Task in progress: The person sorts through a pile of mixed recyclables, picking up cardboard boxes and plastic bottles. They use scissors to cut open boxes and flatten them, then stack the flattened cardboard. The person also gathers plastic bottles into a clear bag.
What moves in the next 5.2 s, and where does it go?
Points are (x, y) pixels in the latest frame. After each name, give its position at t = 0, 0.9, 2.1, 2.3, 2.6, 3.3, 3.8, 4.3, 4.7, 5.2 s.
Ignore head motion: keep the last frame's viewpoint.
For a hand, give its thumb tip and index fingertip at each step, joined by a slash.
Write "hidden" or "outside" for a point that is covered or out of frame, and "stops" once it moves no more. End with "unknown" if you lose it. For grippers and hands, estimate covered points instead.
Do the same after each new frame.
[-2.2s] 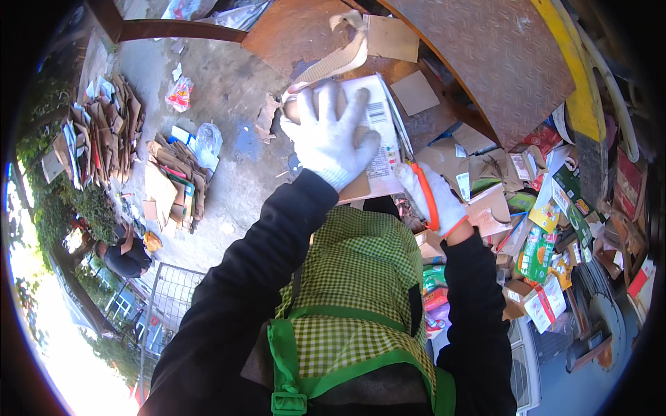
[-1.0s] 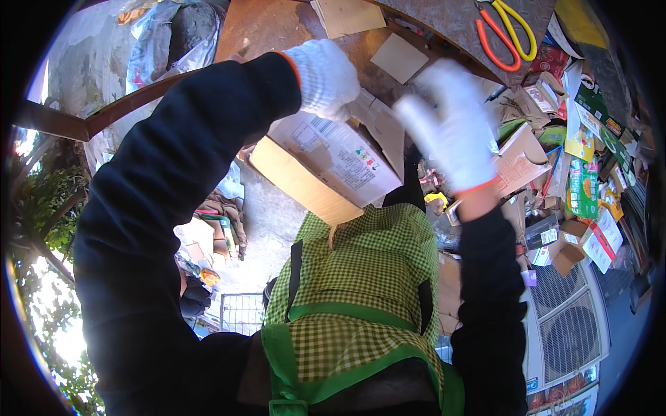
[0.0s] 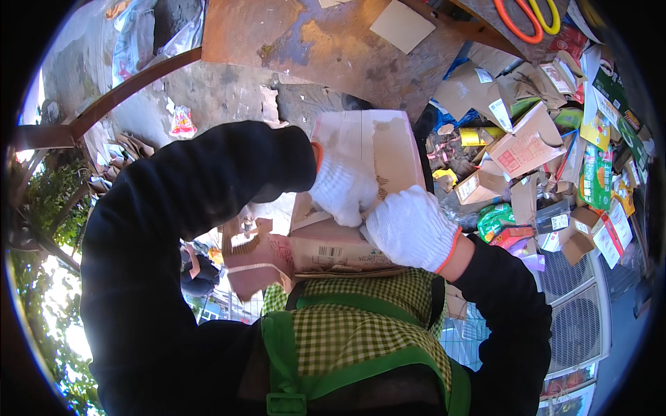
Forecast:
pink and white fruit-print cardboard box: (354, 187) (345, 169) (274, 299) (265, 295) (237, 317) (240, 357) (256, 314) (367, 119) (381, 84) (372, 86)
left hand: (352, 224)/(339, 216) (282, 191)/(282, 189) (209, 255)/(203, 243) (208, 285)/(206, 272) (228, 324)/(205, 322) (300, 366)/(286, 363) (290, 317)/(284, 313) (340, 151)/(340, 139) (333, 99)/(318, 79) (329, 89)/(295, 79)
right hand: (377, 236)/(388, 234) (447, 171)/(450, 148) (376, 366)/(333, 377) (402, 311)/(356, 325) (331, 304)/(268, 318) (266, 353)/(226, 355) (289, 316)/(245, 313) (370, 141)/(361, 88) (360, 88)/(355, 61) (360, 104)/(346, 69)

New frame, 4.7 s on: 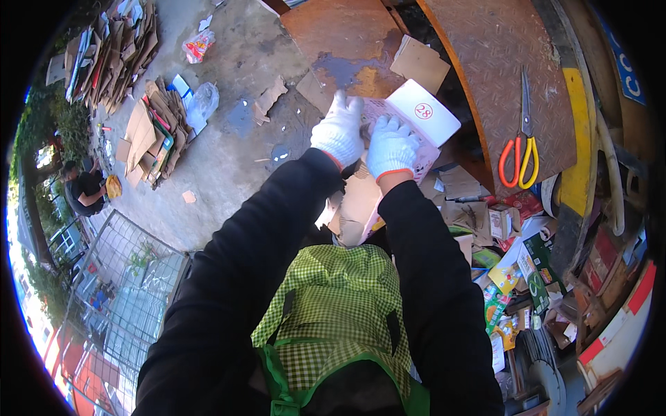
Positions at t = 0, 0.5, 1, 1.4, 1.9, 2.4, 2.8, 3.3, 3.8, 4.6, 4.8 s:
pink and white fruit-print cardboard box: (393, 151) (384, 147) (377, 151) (374, 158) (387, 163) (371, 172) (371, 176) (374, 167) (349, 187) (235, 198) (139, 221)
scissors with orange and yellow handles: (523, 135) (523, 135) (523, 135) (523, 135) (523, 135) (501, 195) (383, 251) (386, 226) (500, 129) (530, 143) (530, 143)
left hand: (360, 134)/(360, 113) (354, 125)/(339, 98) (345, 124)/(335, 114) (358, 123)/(354, 118) (359, 136)/(343, 118) (360, 159)/(350, 151) (365, 164)/(354, 156) (368, 168)/(366, 163) (365, 212)/(368, 202) (228, 237)/(229, 221) (155, 263)/(145, 250)
right hand: (374, 142)/(387, 123) (365, 151)/(377, 123) (364, 158)/(373, 125) (373, 159)/(373, 125) (521, 160)/(535, 149) (471, 214)/(477, 204) (398, 267)/(371, 280) (382, 231)/(368, 254) (501, 133)/(495, 166) (521, 132)/(532, 131) (450, 156)/(467, 113)

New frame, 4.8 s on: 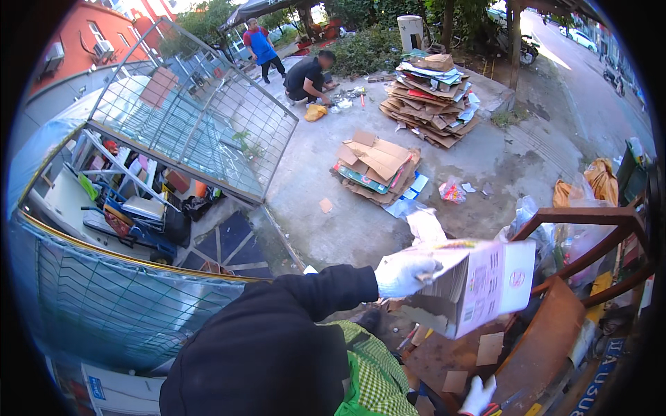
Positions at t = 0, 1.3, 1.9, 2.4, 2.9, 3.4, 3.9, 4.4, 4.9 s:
pink and white fruit-print cardboard box: (468, 281) (419, 218) (429, 200) (422, 234) (392, 220) (369, 239) (379, 200) (390, 202) (387, 197)
left hand: (430, 276)/(438, 271) (401, 223)/(411, 207) (420, 225)/(433, 227) (416, 237)/(417, 229) (367, 235)/(376, 230) (354, 218)/(363, 210) (316, 188)/(313, 175) (354, 217)/(367, 221) (356, 219)/(369, 221)
right hand: (478, 377)/(495, 373) (475, 274)/(482, 268) (448, 245)/(458, 241) (419, 287)/(437, 279) (418, 261)/(453, 221) (405, 256)/(417, 238) (380, 251)/(382, 241) (354, 270)/(360, 271) (351, 253)/(353, 251)

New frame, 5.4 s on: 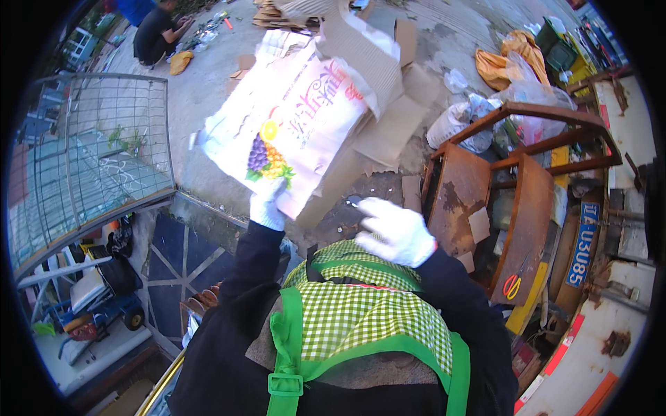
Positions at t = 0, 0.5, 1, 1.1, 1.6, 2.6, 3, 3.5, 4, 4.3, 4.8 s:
pink and white fruit-print cardboard box: (302, 125) (237, 165) (228, 89) (224, 76) (233, 66) (264, 78) (268, 83) (274, 93) (275, 89) (274, 80) (279, 78)
left hand: (282, 183)/(284, 171) (225, 227)/(220, 217) (182, 135)/(182, 129) (174, 114)/(175, 112) (190, 70)/(196, 70) (236, 91)/(236, 93) (241, 84)/(238, 79) (267, 97)/(272, 86) (267, 91)/(272, 80) (265, 84)/(271, 76) (206, 125)/(206, 127)
right hand: (367, 233)/(373, 213) (279, 141)/(272, 117) (289, 43)/(285, 42) (280, 39)/(278, 41) (259, 62)/(262, 67) (288, 55)/(299, 51) (278, 89)/(289, 78) (278, 100)/(286, 88) (277, 88)/(284, 79) (286, 75)/(291, 70) (316, 181)/(324, 185)

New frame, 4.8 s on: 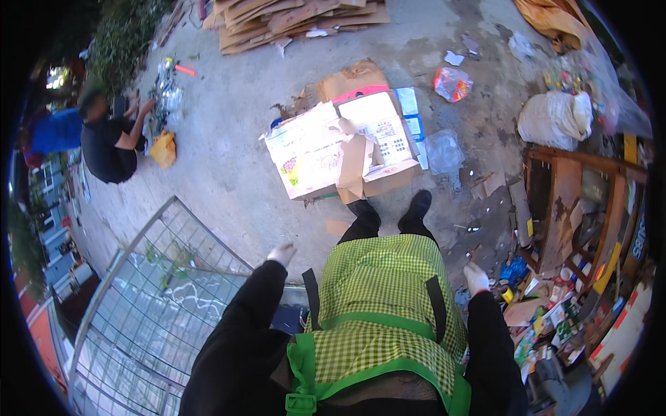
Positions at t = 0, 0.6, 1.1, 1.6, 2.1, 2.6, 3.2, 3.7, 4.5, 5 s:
white cardboard box with red tape: hidden (517, 388) (517, 388) (517, 388) (517, 388) (517, 388) (516, 395) (508, 391) (531, 386) (531, 395)
yellow and silver foil bag: hidden hidden hidden (531, 358) (531, 358) (531, 358) (531, 358) (521, 382) (547, 373) (552, 373)
left hand: (296, 250)/(292, 245) (359, 179)/(357, 180) (528, 221)/(524, 213) (549, 272)/(546, 266) (542, 305)/(539, 298) (520, 333)/(517, 329) (493, 362)/(491, 358) (519, 369)/(520, 356) (535, 362)/(545, 347) (544, 370)/(546, 368)
right hand: (464, 269)/(467, 262) (480, 326)/(481, 318) (462, 349)/(459, 345) (439, 347)/(431, 343) (436, 355)/(429, 351) (473, 384)/(472, 383) (508, 377)/(505, 377) (489, 388)/(488, 383) (492, 387)/(496, 384) (524, 401)/(531, 390)

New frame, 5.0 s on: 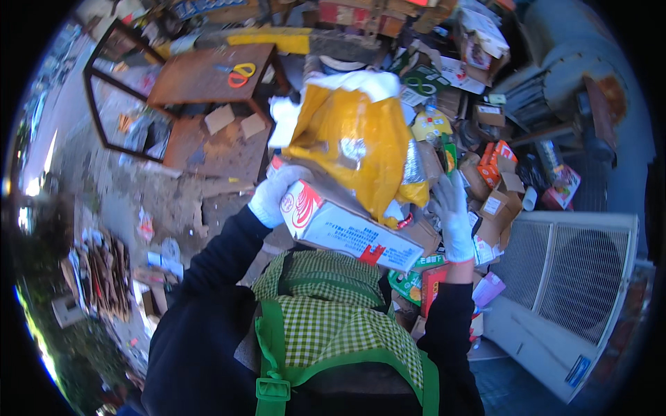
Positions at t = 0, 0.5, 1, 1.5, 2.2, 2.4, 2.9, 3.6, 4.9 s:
white cardboard box with red tape: (349, 227) (219, 263) (157, 346) (143, 352) (93, 288) (87, 278) (89, 294) (84, 289) (142, 208)
yellow and silver foil bag: (354, 140) (265, 128) (233, 166) (132, 206) (124, 213) stops
left hand: (301, 188)/(308, 176) (207, 282)/(192, 273) (183, 368)/(175, 380) (167, 370)/(168, 380) (108, 299)/(109, 308) (106, 289)/(106, 299) (109, 312)/(108, 316) (99, 299)/(99, 311) (157, 217)/(155, 216)
right hand: (446, 214)/(449, 178) (292, 118)/(297, 105) (214, 140)/(223, 135) (103, 198)/(102, 189) (92, 261)/(78, 246) (88, 270)/(71, 256) (70, 250)/(67, 246) (82, 261)/(79, 265) (165, 241)/(168, 234)

